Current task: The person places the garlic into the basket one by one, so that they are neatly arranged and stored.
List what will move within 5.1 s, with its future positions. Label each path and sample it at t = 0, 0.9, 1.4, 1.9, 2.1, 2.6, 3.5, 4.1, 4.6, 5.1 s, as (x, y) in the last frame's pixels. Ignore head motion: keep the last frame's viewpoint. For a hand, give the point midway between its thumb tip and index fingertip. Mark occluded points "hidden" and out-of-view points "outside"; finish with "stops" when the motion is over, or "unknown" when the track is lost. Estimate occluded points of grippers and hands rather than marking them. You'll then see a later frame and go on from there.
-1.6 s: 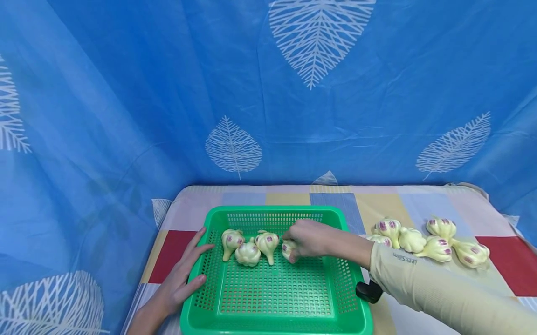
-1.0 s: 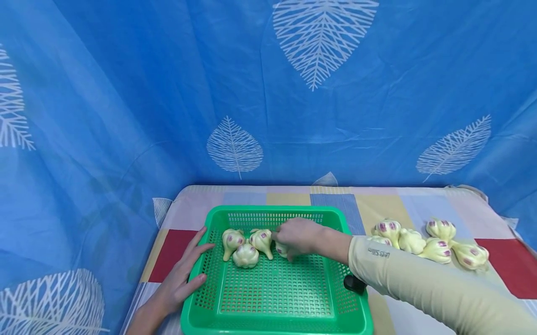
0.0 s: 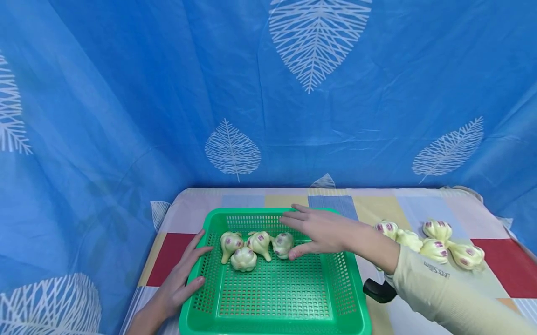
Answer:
garlic bulb: (403, 277) (403, 277) (403, 277) (403, 277) (403, 277) (403, 277) (412, 275) (389, 255) (339, 245) (314, 247)
right hand: (285, 238) (346, 250) (390, 266) (431, 284) (437, 288) (417, 281) (409, 274) (387, 255) (335, 255) (316, 257)

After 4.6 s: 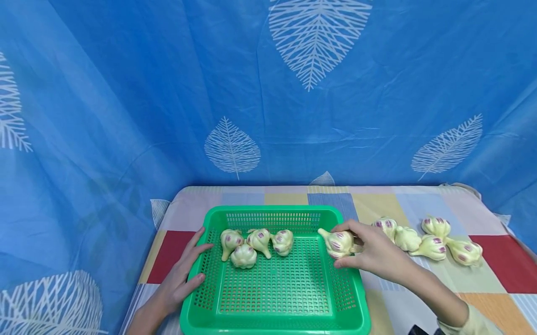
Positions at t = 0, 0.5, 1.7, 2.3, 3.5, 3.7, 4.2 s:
garlic bulb: (339, 243) (314, 245) (307, 245) stops
right hand: (335, 253) (316, 254) (338, 229) (384, 243) (493, 274) (494, 266) (474, 245)

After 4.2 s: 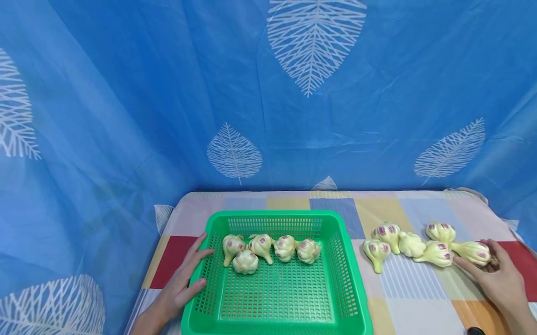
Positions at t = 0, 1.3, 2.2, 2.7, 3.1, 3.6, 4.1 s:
garlic bulb: (475, 252) (490, 253) (405, 236) (333, 238) (276, 265) (231, 286) (228, 288)
right hand: (481, 251) (487, 248) (406, 233) (332, 236) (271, 270) (229, 289) (229, 276)

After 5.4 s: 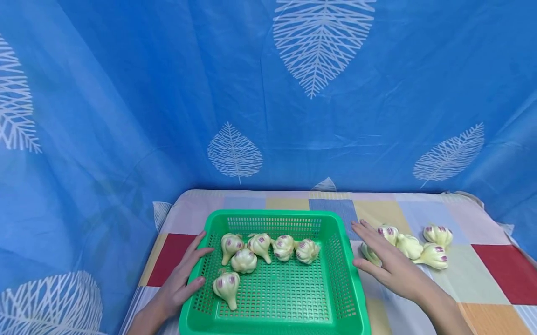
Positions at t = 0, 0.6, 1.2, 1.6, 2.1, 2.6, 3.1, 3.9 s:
garlic bulb: (434, 256) (434, 256) (434, 256) (435, 255) (439, 257) (451, 257) (422, 248) (330, 250)
right hand: (355, 242) (428, 269) (453, 267) (447, 251) (445, 253) (456, 254) (426, 244) (329, 247)

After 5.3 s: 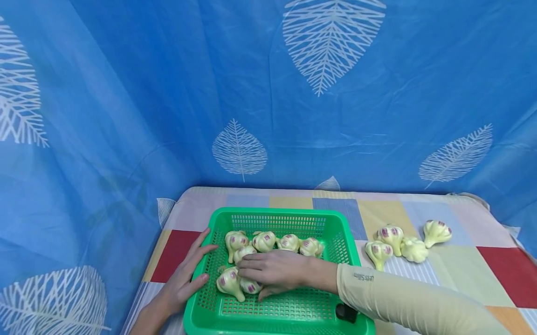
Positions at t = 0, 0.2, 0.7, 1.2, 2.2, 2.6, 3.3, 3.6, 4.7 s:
garlic bulb: (436, 232) (436, 232) (436, 232) (436, 232) (436, 232) (436, 232) (438, 232) (439, 232) (382, 221)
right hand: (250, 290) (251, 288) (267, 260) (330, 232) (439, 277) (457, 269) (450, 236) (442, 230) (382, 220)

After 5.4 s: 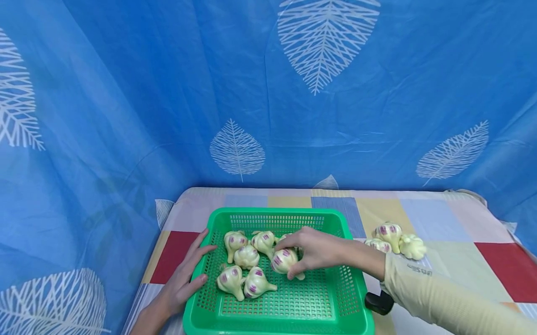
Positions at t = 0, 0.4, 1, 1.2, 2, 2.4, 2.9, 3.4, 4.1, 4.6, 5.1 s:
garlic bulb: (285, 261) (272, 269) (276, 273) stops
garlic bulb: (412, 247) (412, 247) (412, 247) (412, 247) (412, 247) (412, 247) (412, 247) (414, 247) (420, 247) (406, 244) (345, 250)
right hand: (282, 267) (272, 275) (289, 245) (305, 233) (396, 239) (432, 260) (437, 259) (421, 244) (426, 248) (411, 241) (345, 247)

